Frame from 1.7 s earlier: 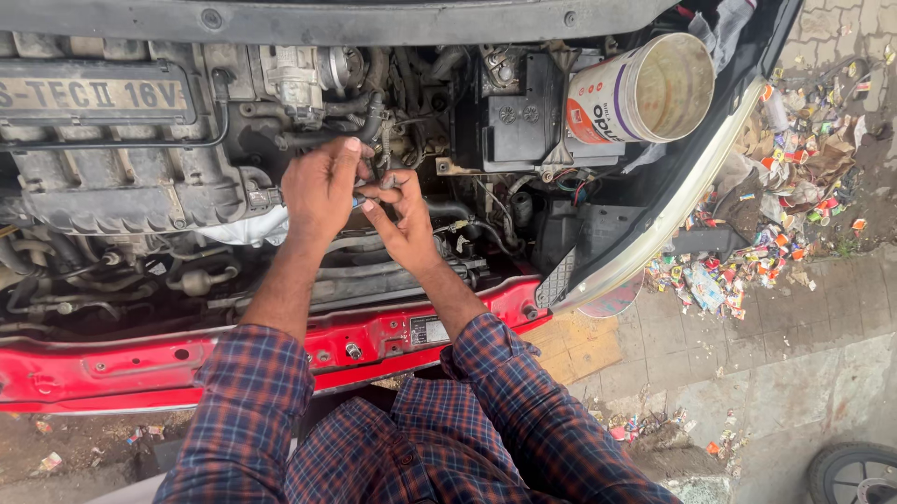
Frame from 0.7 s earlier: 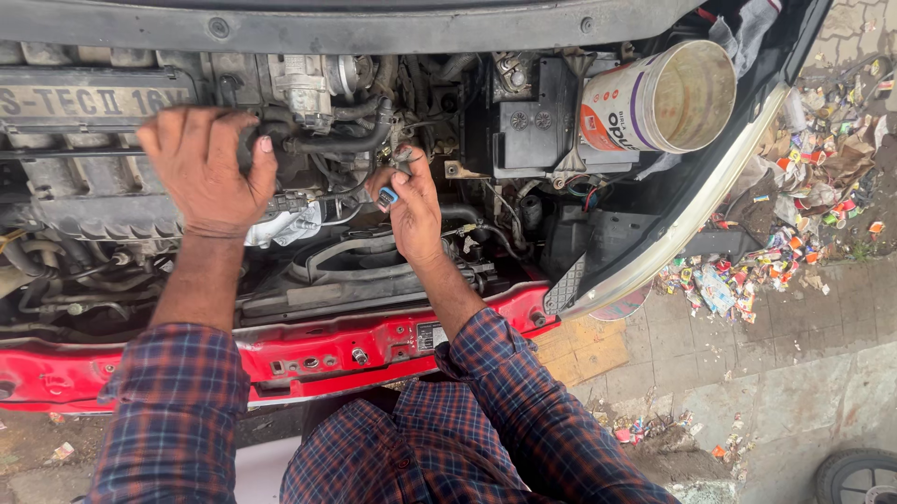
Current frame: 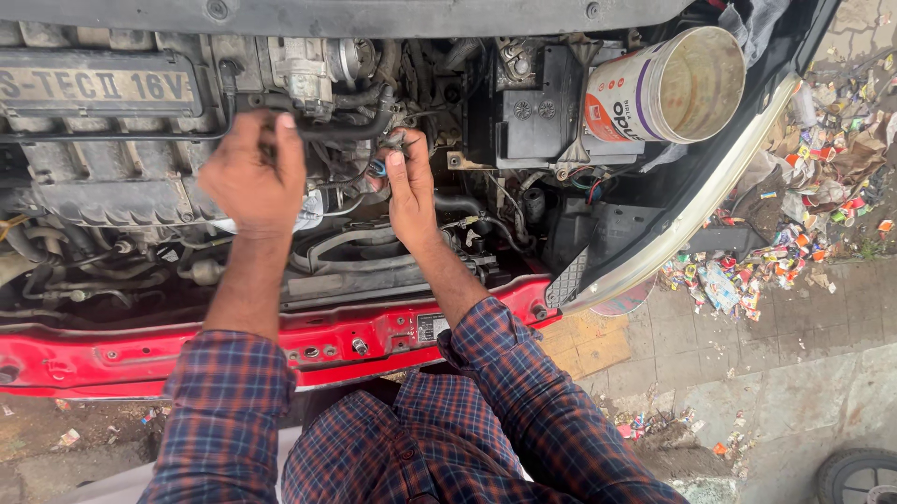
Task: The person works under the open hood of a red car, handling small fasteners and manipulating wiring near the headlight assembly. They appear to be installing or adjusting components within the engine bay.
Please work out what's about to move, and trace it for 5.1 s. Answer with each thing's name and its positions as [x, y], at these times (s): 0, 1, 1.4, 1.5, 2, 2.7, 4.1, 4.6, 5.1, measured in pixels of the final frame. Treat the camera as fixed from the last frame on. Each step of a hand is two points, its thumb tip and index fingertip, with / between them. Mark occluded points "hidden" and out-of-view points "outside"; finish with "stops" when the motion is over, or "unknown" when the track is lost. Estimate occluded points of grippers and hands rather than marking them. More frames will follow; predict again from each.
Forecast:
blue-tipped wiring connector: [377, 168] [323, 112] [318, 109] [318, 109] [318, 109] [318, 109] hidden hidden hidden
left hand: [279, 117]/[273, 120] [235, 103]/[205, 104] [230, 104]/[201, 107] [228, 104]/[200, 108] [222, 102]/[196, 103] [231, 108]/[201, 102] [206, 110]/[193, 102] [251, 225]/[272, 218] [397, 427]/[396, 420]
right hand: [393, 152]/[386, 137] [336, 131]/[341, 109] [335, 144]/[346, 96] [332, 147]/[348, 97] [367, 156]/[380, 116] [358, 160]/[358, 121] [301, 193]/[275, 169] [434, 316]/[365, 293] [484, 402]/[386, 417]

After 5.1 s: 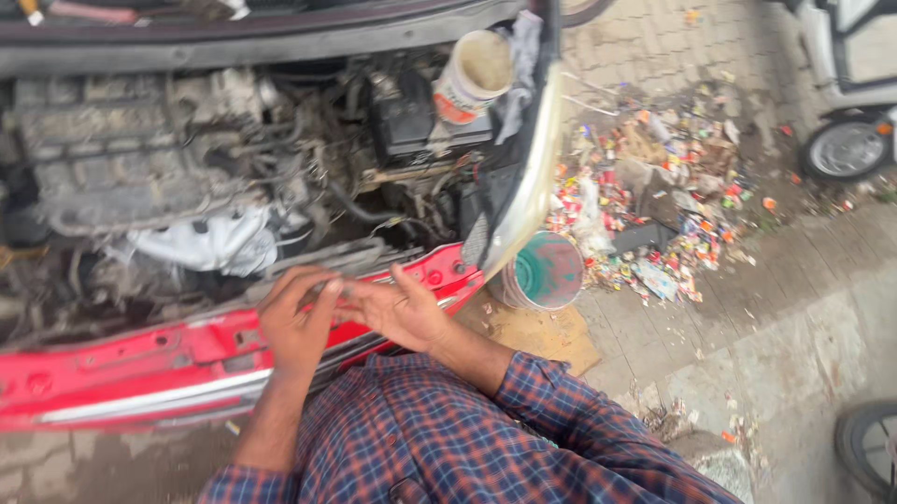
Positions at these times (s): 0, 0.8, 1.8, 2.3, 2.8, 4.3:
small thin metal fastener: hidden hidden [308, 354] [326, 344] [318, 346] [339, 333]
left hand: [331, 284]/[329, 276] [336, 333]/[335, 324] [266, 341]/[293, 351] [317, 353]/[314, 343] [308, 346]/[307, 338] [330, 336]/[321, 338]
right hand: [395, 256]/[324, 288] [410, 274]/[354, 329] [337, 340]/[335, 351] [338, 337]/[346, 356] [334, 353]/[327, 354] [349, 332]/[342, 325]

